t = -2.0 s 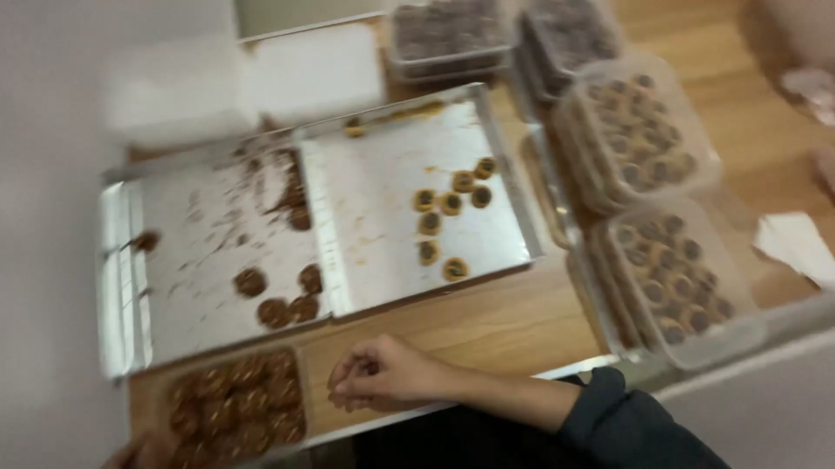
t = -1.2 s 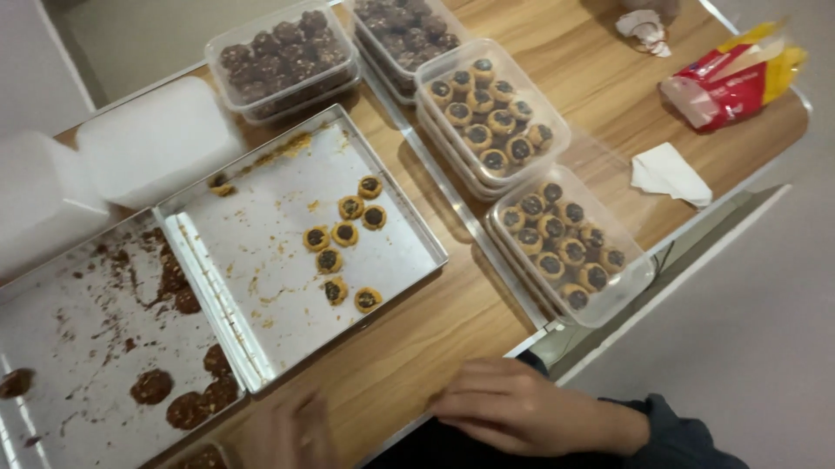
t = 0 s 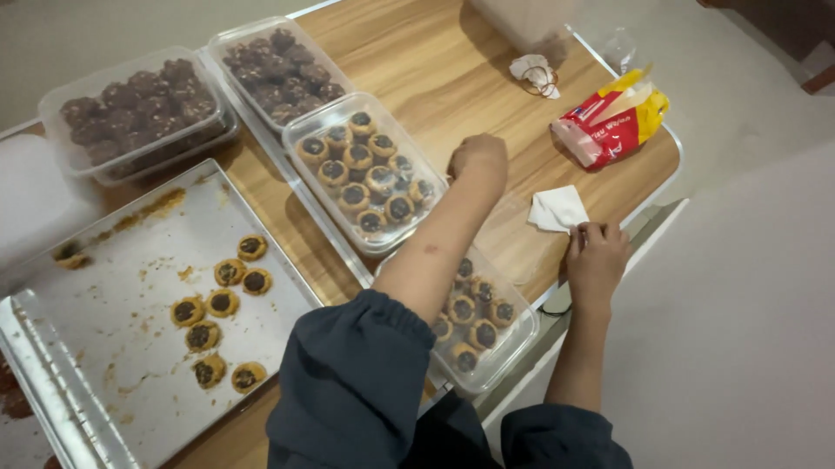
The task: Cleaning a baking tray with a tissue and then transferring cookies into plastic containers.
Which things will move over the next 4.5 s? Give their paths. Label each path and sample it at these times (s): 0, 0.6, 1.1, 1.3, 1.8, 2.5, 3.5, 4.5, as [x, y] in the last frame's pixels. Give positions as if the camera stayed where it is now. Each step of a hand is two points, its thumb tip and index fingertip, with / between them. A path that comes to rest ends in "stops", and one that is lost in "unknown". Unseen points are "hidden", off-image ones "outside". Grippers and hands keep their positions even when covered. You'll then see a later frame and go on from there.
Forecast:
white tissue: [558, 210] [550, 207] [608, 221] [528, 283] [213, 423] outside [199, 450] [199, 384]
clear plastic lid: [511, 232] [502, 229] [512, 226] [409, 322] outside outside [214, 403] [206, 359]
left hand: [486, 162]/[485, 158] [488, 155]/[480, 147] [449, 141]/[474, 127] [310, 268]/[339, 263] outside outside/[143, 430] [245, 433]/[228, 381] [234, 390]/[232, 364]
right hand: [574, 230]/[581, 230] [567, 234]/[569, 235] [615, 261]/[614, 265] [554, 315]/[559, 314] [284, 402]/[287, 396] outside [275, 430]/[227, 418] [277, 376]/[222, 358]

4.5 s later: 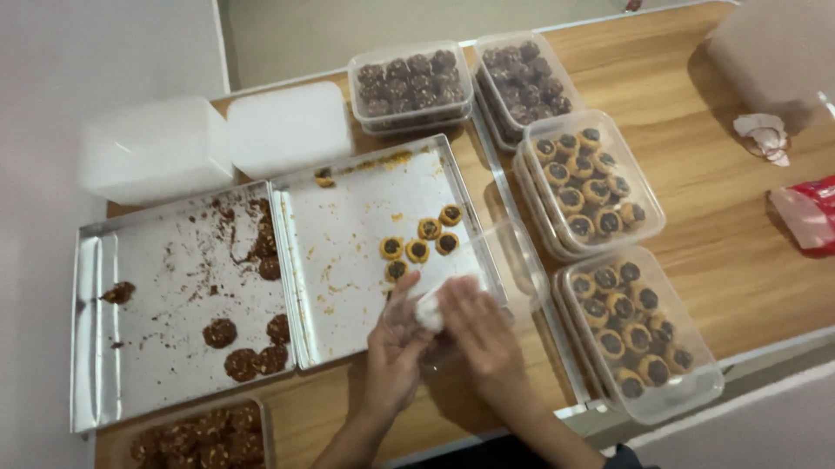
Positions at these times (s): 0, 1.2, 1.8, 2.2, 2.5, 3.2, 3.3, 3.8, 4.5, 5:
white tissue: [440, 307] [404, 326] [482, 285] [471, 295] [532, 262] [454, 277] [416, 306] [406, 313] [441, 289] [432, 284]
clear plastic lid: [476, 289] [407, 283] [455, 279] [443, 285] [418, 272] [442, 294] [444, 290] [424, 283] [428, 293] [422, 276]
left hand: [433, 326]/[437, 304] [381, 321]/[343, 278] [393, 307]/[373, 268] [376, 302]/[380, 273] [361, 305]/[360, 273] [395, 321]/[400, 284] [397, 327]/[395, 286] [383, 319]/[386, 286] [386, 318]/[394, 281] [370, 319]/[378, 282]
right hand: [474, 329]/[445, 296] [420, 357]/[399, 328] [484, 306]/[484, 273] [476, 332]/[464, 291] [510, 293]/[520, 259] [458, 293]/[457, 253] [446, 320]/[421, 290] [431, 330]/[408, 303] [484, 288]/[454, 250] [459, 297]/[446, 262]

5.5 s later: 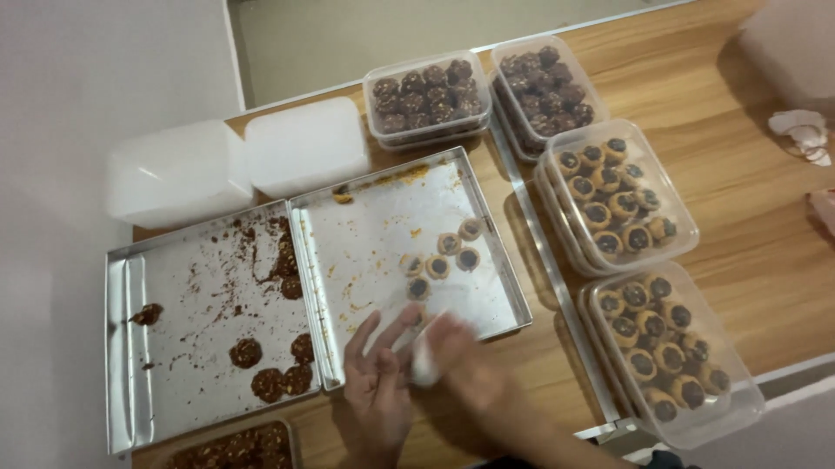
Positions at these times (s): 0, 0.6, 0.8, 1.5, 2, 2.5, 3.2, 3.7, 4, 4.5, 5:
white tissue: [431, 349] [461, 349] [518, 319] [530, 290] [468, 300] [450, 304] [417, 385] [449, 338] [413, 380] [423, 372] [430, 391]
clear plastic lid: [437, 293] [436, 277] [460, 289] [442, 318] [449, 323] [441, 315] [411, 302] [442, 312] [473, 319] [446, 299] [440, 305]
left hand: [383, 354]/[378, 316] [419, 386]/[401, 326] [390, 351]/[329, 302] [394, 349]/[383, 320] [432, 372]/[408, 311] [413, 367]/[387, 319] [382, 367]/[325, 329] [402, 366]/[363, 327] [433, 394]/[405, 329] [401, 366]/[374, 318] [403, 443]/[419, 333]
right hand: [446, 380]/[432, 346] [486, 356]/[471, 315] [512, 343]/[502, 313] [521, 318]/[523, 292] [480, 314]/[484, 266] [501, 332]/[465, 297] [445, 390]/[418, 371] [478, 342]/[461, 320] [447, 381]/[426, 352] [453, 386]/[426, 358] [436, 416]/[425, 379]

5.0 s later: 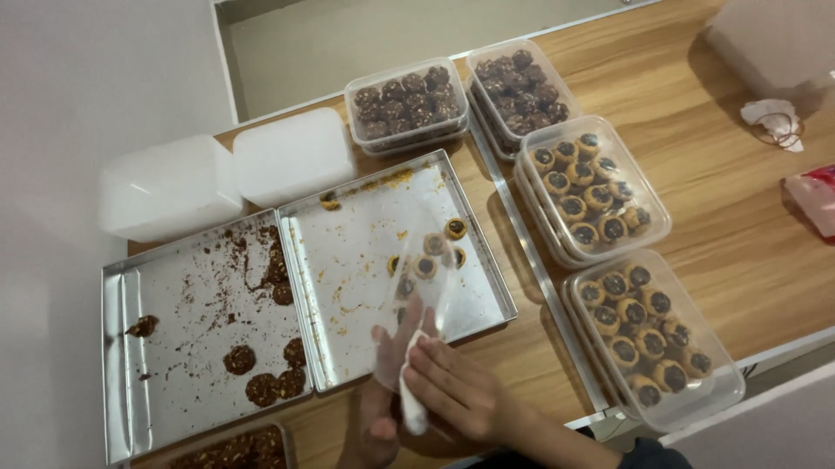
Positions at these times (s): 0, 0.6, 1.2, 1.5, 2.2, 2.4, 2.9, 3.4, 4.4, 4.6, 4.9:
white tissue: [416, 384] [496, 314] [452, 317] [475, 301] [462, 338] [511, 292] [512, 313] [510, 300] [427, 344] [445, 332] [421, 386]
clear plastic lid: [417, 297] [422, 320] [439, 319] [420, 325] [387, 329] [395, 339] [409, 354] [414, 358] [433, 324] [429, 327] [414, 308]
left hand: [382, 429]/[400, 326] [365, 340]/[348, 309] [392, 354]/[381, 319] [362, 378]/[361, 338] [334, 381]/[321, 346] [333, 385]/[321, 350] [345, 391]/[340, 357] [347, 390]/[343, 356] [369, 373]/[370, 338] [365, 379]/[375, 343] [352, 369]/[358, 337]
right hand: [423, 409]/[410, 373] [503, 312]/[507, 305] [453, 346]/[435, 311] [475, 325]/[451, 292] [504, 340]/[460, 320] [524, 295]/[510, 288] [487, 329]/[474, 302] [507, 297]/[495, 276] [430, 363]/[403, 326] [422, 356]/[420, 310] [398, 423]/[378, 382]

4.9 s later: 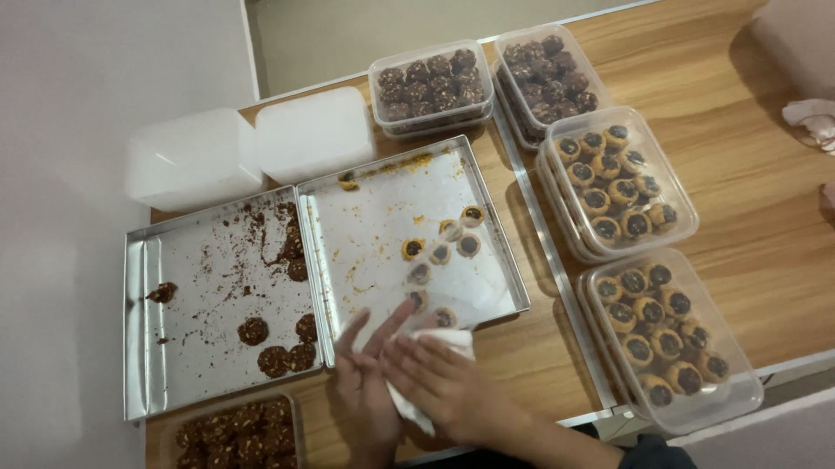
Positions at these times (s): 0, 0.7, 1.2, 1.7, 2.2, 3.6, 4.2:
white tissue: [431, 371] [486, 302] [448, 331] [521, 303] [516, 299] [429, 383] [452, 381]
clear plastic lid: [428, 293] [416, 302] [427, 293] [446, 279] [431, 298] [428, 291] [415, 289]
left hand: [364, 349]/[371, 318] [336, 357]/[348, 318] [361, 358]/[357, 319] [403, 342]/[334, 291] [378, 332]/[378, 307] [377, 342]/[375, 313] [357, 347]/[354, 320]
right hand: [406, 406]/[388, 364] [473, 323]/[452, 294] [418, 391]/[413, 316] [498, 318]/[495, 287] [529, 293]/[508, 276] [426, 392]/[399, 372] [442, 402]/[413, 380]

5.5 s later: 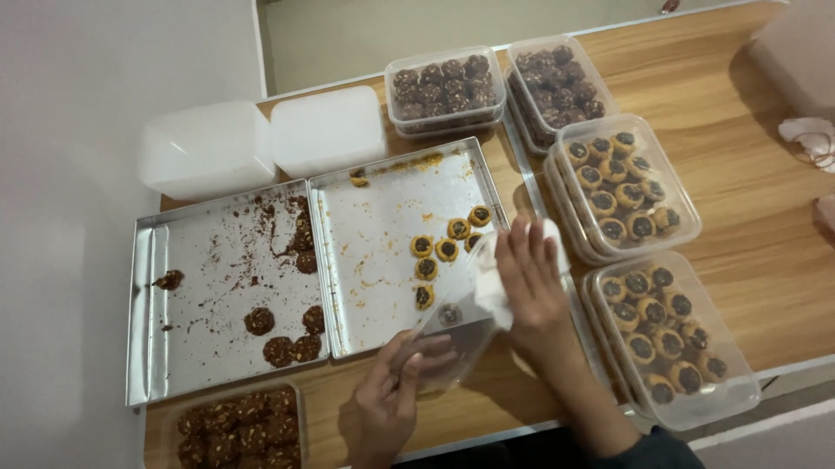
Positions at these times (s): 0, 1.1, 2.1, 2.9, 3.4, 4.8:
white tissue: [515, 271] [428, 405] [436, 373] [434, 375] [482, 335] [474, 319]
clear plastic lid: [463, 313] [418, 295] [453, 297] [432, 307] [445, 294] [469, 301]
left hand: [417, 359]/[414, 327] [367, 370]/[359, 339] [406, 367]/[402, 334] [398, 370]/[388, 338] [431, 353]/[422, 319] [450, 356]/[443, 321]
right hand: [505, 281]/[498, 244] [427, 414]/[404, 398] [442, 366]/[423, 354] [430, 379]/[417, 359] [470, 328]/[459, 319] [479, 327]/[451, 306]

